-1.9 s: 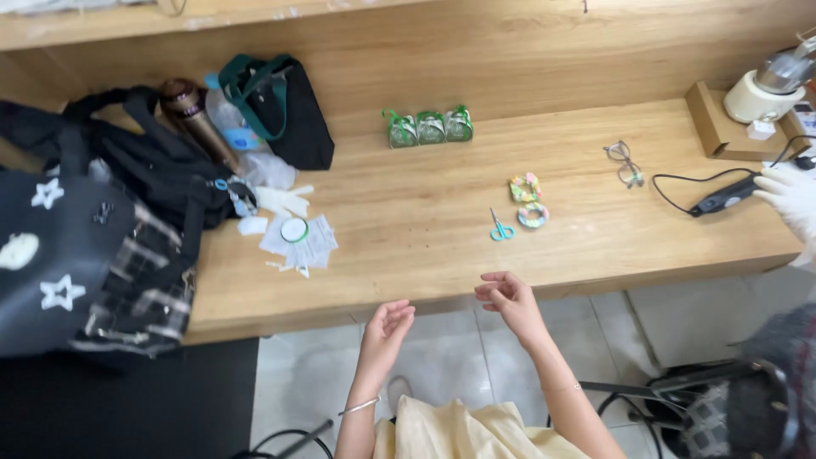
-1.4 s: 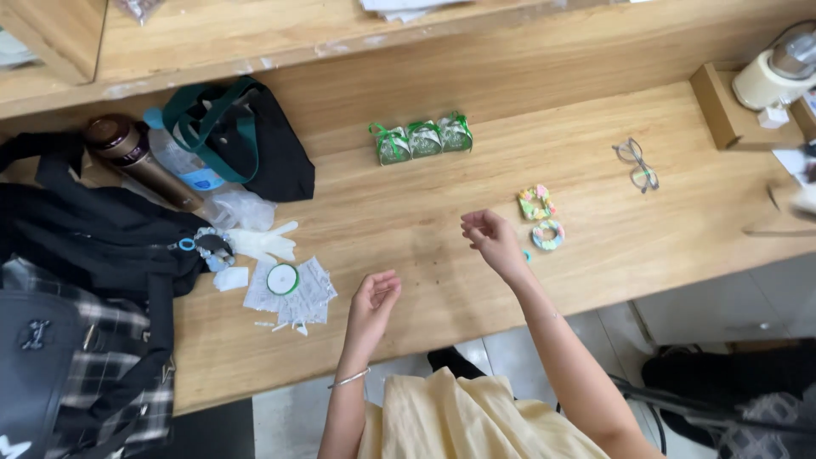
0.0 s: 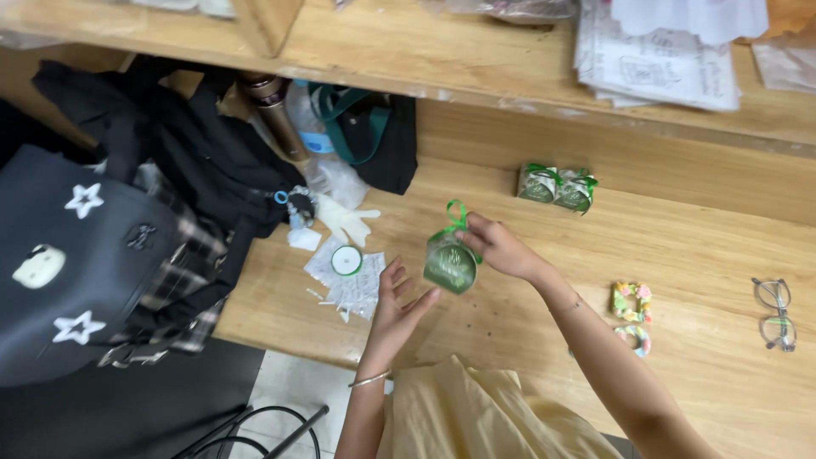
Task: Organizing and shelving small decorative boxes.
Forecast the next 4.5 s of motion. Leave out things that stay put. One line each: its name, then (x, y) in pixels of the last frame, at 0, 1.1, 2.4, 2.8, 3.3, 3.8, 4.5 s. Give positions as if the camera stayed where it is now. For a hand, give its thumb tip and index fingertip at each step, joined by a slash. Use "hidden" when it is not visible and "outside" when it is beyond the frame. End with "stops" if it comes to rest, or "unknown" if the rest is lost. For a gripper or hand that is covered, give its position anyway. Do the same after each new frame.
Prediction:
green gift box with ribbon: (450, 261) (279, 432) outside outside outside hidden hidden
left hand: (434, 294)/(400, 260) outside/(233, 420) outside unknown
right hand: (461, 236)/(467, 237) (323, 445)/(299, 388) outside outside outside unknown

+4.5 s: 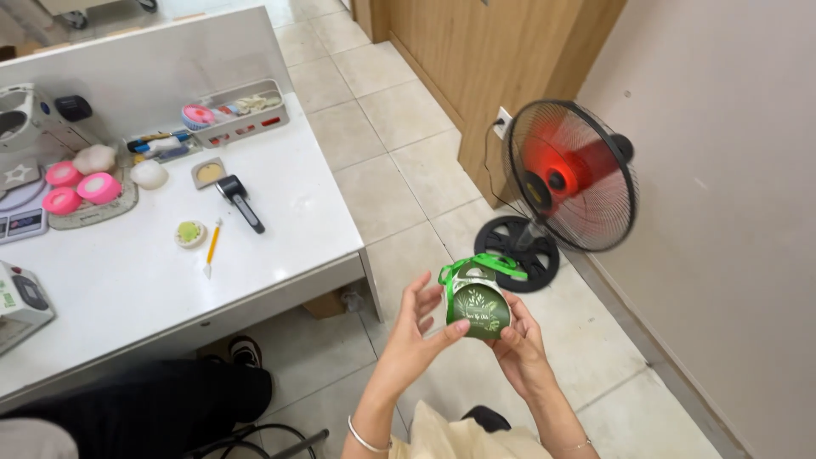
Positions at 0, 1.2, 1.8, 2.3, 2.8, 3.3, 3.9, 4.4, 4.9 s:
green gift box with ribbon: (477, 303) (389, 42) outside outside outside outside outside outside outside
left hand: (465, 326)/(428, 275) (384, 46)/(371, 50) outside outside outside outside outside outside outside
right hand: (504, 327)/(494, 291) (405, 36)/(400, 44) outside outside outside outside outside outside outside

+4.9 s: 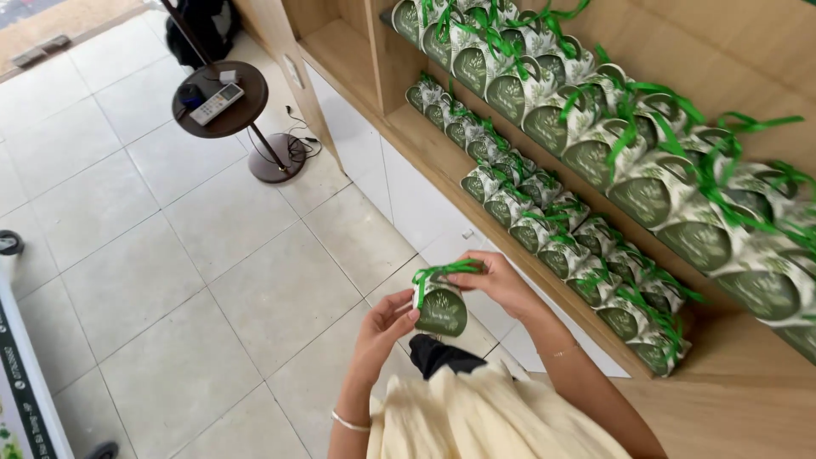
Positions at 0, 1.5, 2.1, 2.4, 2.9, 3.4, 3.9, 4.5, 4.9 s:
green gift box with ribbon: (440, 305) (468, 152) (475, 155) (473, 158) (473, 158) hidden hidden hidden hidden
left hand: (413, 312)/(414, 294) (450, 174)/(458, 159) (451, 173)/(462, 168) (448, 167)/(465, 142) (491, 244)/(515, 236) outside outside outside outside
right hand: (451, 276)/(450, 275) (476, 163)/(481, 149) (484, 175)/(492, 160) (481, 188)/(499, 163) (451, 355)/(467, 363) outside outside outside outside

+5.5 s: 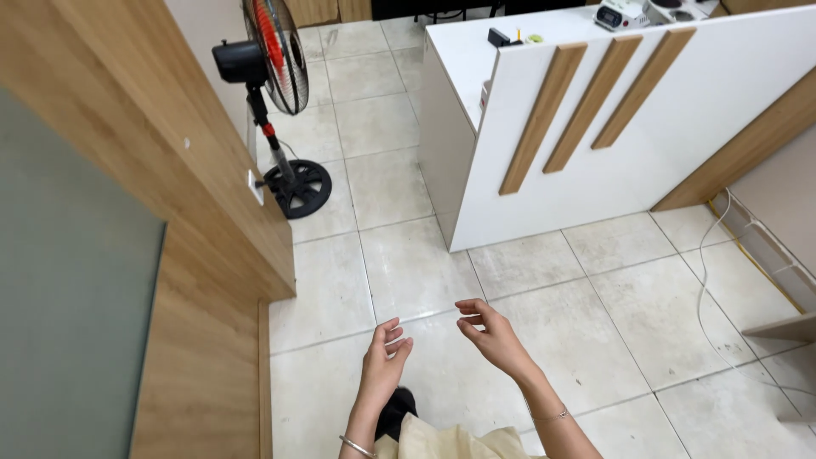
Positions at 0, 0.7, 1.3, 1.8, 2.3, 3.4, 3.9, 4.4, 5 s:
left hand: (410, 340)/(397, 321) (364, 146)/(360, 140) (365, 45)/(359, 41) outside outside outside outside outside outside
right hand: (460, 321)/(457, 307) (393, 128)/(393, 124) (397, 26)/(394, 23) outside outside outside outside outside outside

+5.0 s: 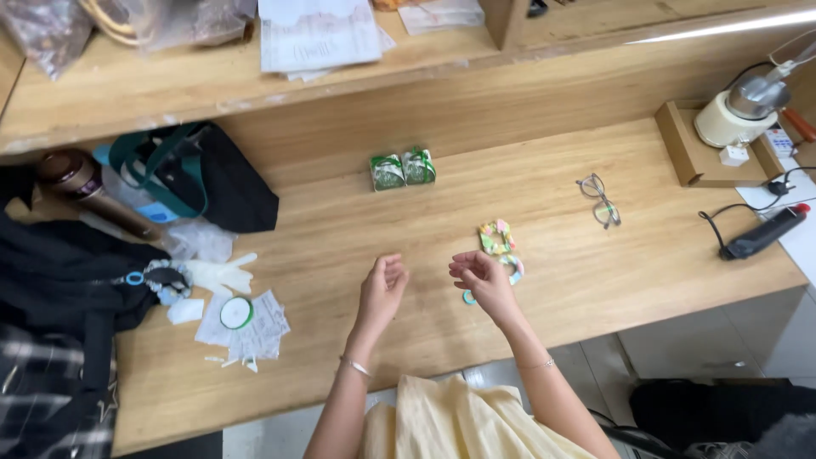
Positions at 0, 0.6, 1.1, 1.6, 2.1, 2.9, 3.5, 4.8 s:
green gift box with ribbon: (386, 171) (386, 171) (397, 185) (412, 204) (436, 212) (338, 363) outside outside
left hand: (406, 273)/(398, 257) (389, 191)/(380, 171) (385, 189)/(383, 191) (407, 199)/(399, 193) (438, 203)/(412, 180) (365, 406)/(321, 394) outside outside
right hand: (461, 268)/(455, 260) (449, 244)/(443, 237) (455, 250)/(447, 243) (448, 226)/(451, 205) (454, 235)/(447, 200) (360, 371)/(363, 324) outside outside

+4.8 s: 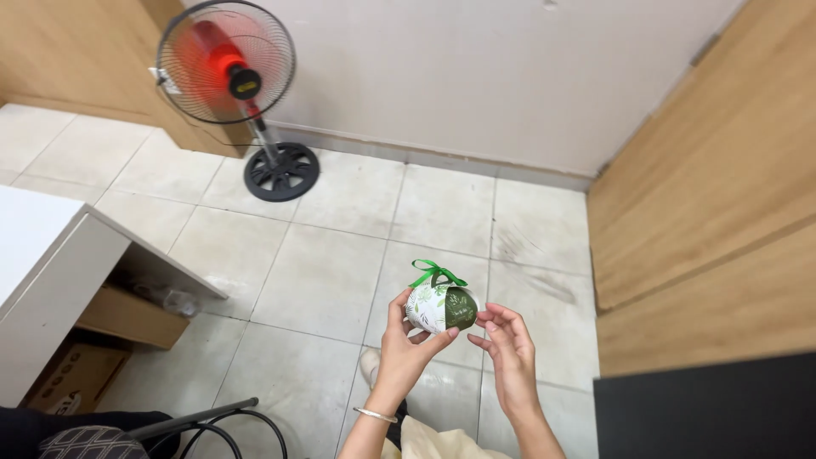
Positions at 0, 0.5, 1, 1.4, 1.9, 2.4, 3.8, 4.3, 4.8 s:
green gift box with ribbon: (440, 305) (328, 174) (244, 127) (188, 95) (81, 75) outside outside outside outside
left hand: (454, 332)/(411, 290) (324, 183)/(300, 168) (241, 134)/(218, 136) (183, 102)/(165, 115) (74, 84)/(66, 96) outside outside outside outside
right hand: (493, 324)/(488, 307) (377, 166)/(371, 159) (261, 108)/(254, 113) (200, 76)/(194, 83) (91, 57)/(90, 64) outside outside outside outside

